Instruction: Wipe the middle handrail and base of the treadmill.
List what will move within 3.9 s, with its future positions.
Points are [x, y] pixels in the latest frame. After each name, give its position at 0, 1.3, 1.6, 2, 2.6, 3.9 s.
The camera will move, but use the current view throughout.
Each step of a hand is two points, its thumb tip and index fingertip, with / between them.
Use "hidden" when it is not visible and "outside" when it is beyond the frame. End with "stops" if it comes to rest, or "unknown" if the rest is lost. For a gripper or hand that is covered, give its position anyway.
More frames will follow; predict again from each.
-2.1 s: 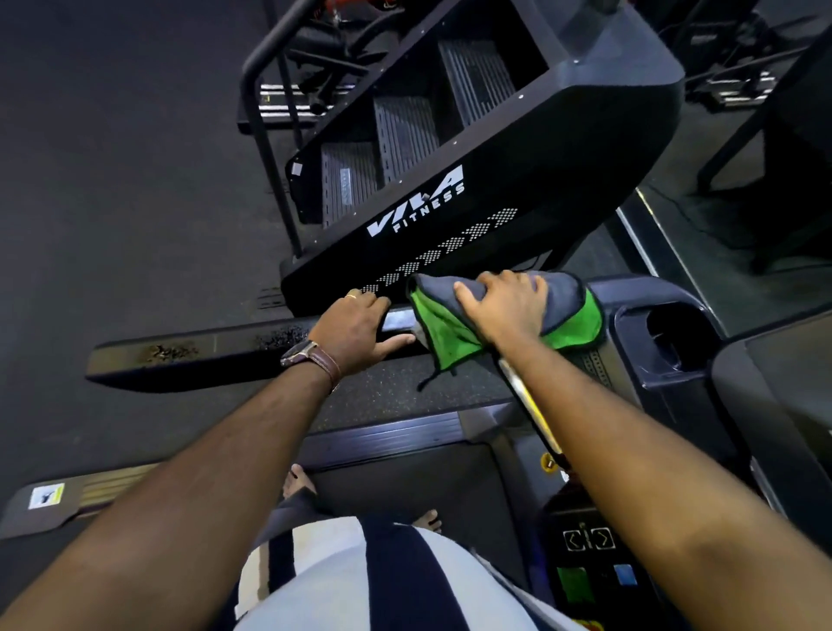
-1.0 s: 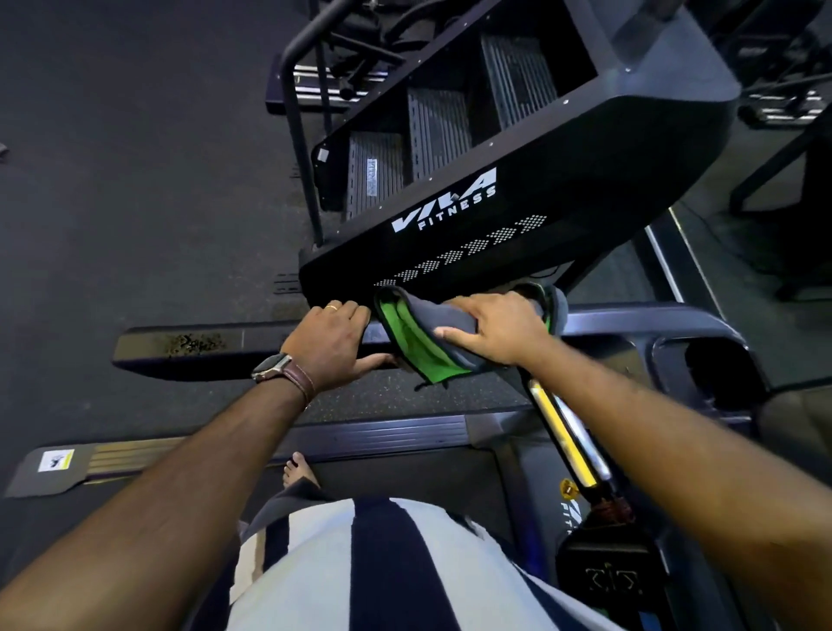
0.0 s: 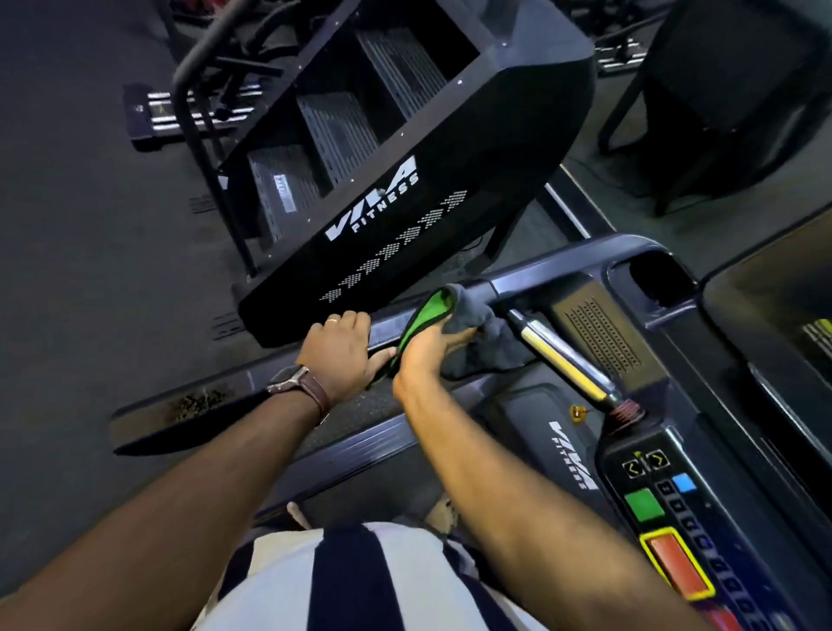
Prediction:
grey and green towel: [462, 332] [446, 322] [400, 323] [393, 340] [377, 338] [317, 352]
left hand: [390, 352]/[358, 335] [364, 362]/[345, 323] [346, 365]/[302, 356] [316, 350]/[290, 362] [254, 355]/[230, 381] [211, 361]/[195, 383]
right hand: [439, 308]/[469, 323] [410, 312]/[427, 297] [366, 335]/[380, 318] [356, 328]/[378, 331] [331, 341]/[349, 337] [296, 410]/[254, 405]

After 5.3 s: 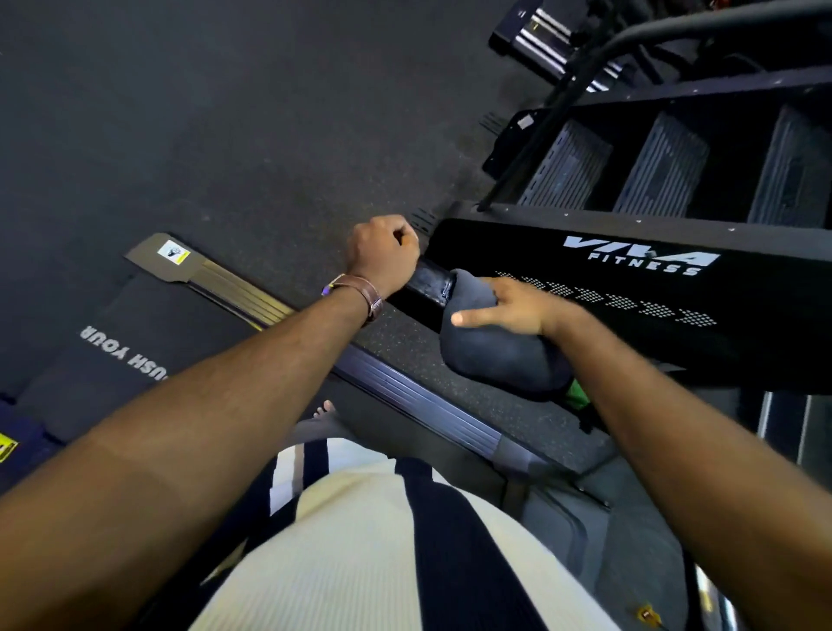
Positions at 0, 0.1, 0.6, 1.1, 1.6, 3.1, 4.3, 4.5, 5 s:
grey and green towel: [501, 346] [498, 346] [514, 344] [484, 337] [453, 330] [457, 301] [394, 261] [402, 264] [490, 339]
left hand: [405, 237]/[412, 245] [404, 239]/[413, 249] [402, 247]/[415, 251] [397, 243]/[412, 251] [358, 215]/[405, 239] [367, 320]/[362, 316] [323, 259]/[330, 250] [333, 264]/[337, 260] [385, 252]/[382, 239]
right hand: [450, 320]/[452, 303] [462, 337]/[480, 285] [500, 380]/[470, 347] unknown

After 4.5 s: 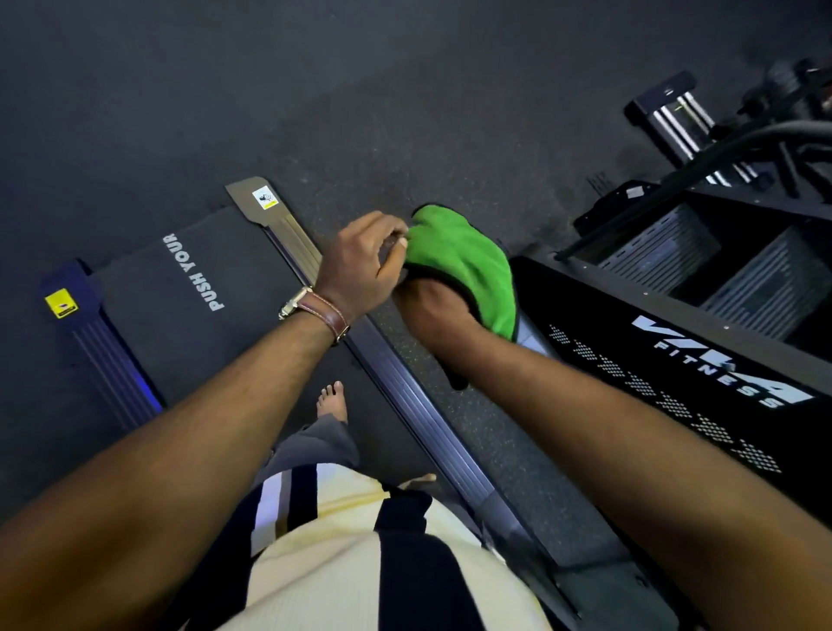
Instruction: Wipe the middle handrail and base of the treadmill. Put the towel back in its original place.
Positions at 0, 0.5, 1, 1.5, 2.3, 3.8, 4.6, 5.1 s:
grey and green towel: [464, 267] [523, 373] [505, 351] [566, 414] [402, 372] outside outside outside
left hand: [399, 238]/[404, 235] [453, 245]/[455, 233] [453, 246]/[450, 235] [501, 306]/[513, 295] [328, 319]/[337, 302] outside outside outside
right hand: [414, 301]/[417, 301] [493, 363]/[543, 318] [466, 285]/[470, 307] [524, 393]/[571, 358] [430, 319]/[430, 324] unknown

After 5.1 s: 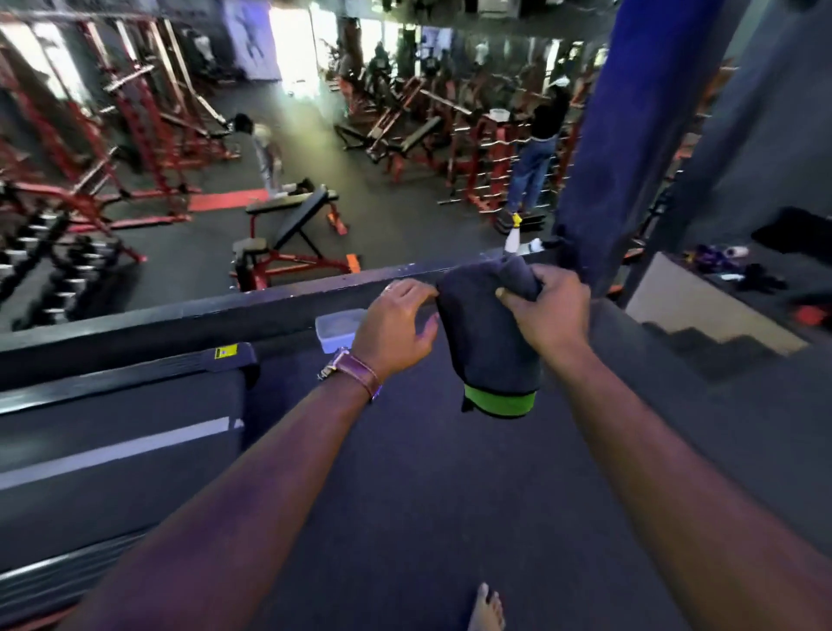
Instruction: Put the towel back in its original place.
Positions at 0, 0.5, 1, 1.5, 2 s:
grey and green towel: [491, 334] [411, 195] [357, 148] [343, 211] [343, 263]
left hand: [428, 315]/[430, 294] [370, 207]/[364, 198] [335, 167]/[331, 163] [330, 222]/[328, 219] [332, 265]/[329, 262]
right hand: [503, 290]/[515, 292] [414, 174]/[420, 175] [359, 136]/[362, 136] [342, 207]/[347, 210] [350, 261]/[348, 258]

